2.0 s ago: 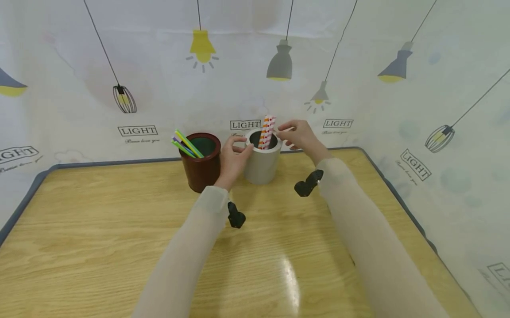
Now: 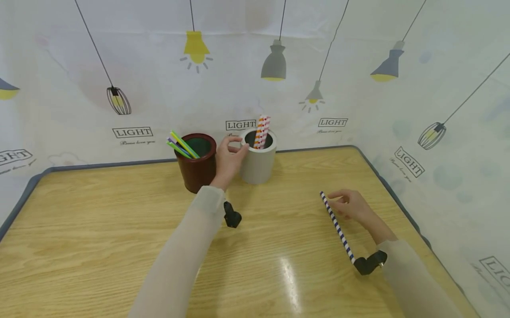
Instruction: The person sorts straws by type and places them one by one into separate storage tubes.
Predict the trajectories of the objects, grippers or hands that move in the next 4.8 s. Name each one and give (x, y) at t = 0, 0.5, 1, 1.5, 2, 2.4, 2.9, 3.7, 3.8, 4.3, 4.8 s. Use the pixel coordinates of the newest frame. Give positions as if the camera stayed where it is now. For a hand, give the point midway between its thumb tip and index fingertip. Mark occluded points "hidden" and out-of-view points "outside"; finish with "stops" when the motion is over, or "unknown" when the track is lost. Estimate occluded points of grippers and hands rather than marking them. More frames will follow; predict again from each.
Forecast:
blue and white striped straw: (338, 227) (338, 227) (338, 228) (338, 227) (340, 224) (340, 222) (333, 208) (309, 179) (305, 175) (291, 153) (283, 128)
right hand: (326, 197) (329, 206) (327, 210) (327, 210) (328, 209) (329, 205) (324, 192) (301, 165) (298, 161) (285, 140) (280, 117)

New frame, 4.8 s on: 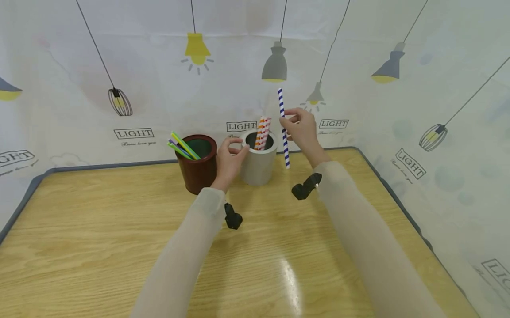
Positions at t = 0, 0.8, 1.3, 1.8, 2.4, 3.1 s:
blue and white striped straw: (284, 129) (281, 107) (280, 119) (275, 126) (272, 128) (270, 132)
right hand: (281, 118) (283, 97) (282, 112) (275, 126) (273, 129) (272, 129)

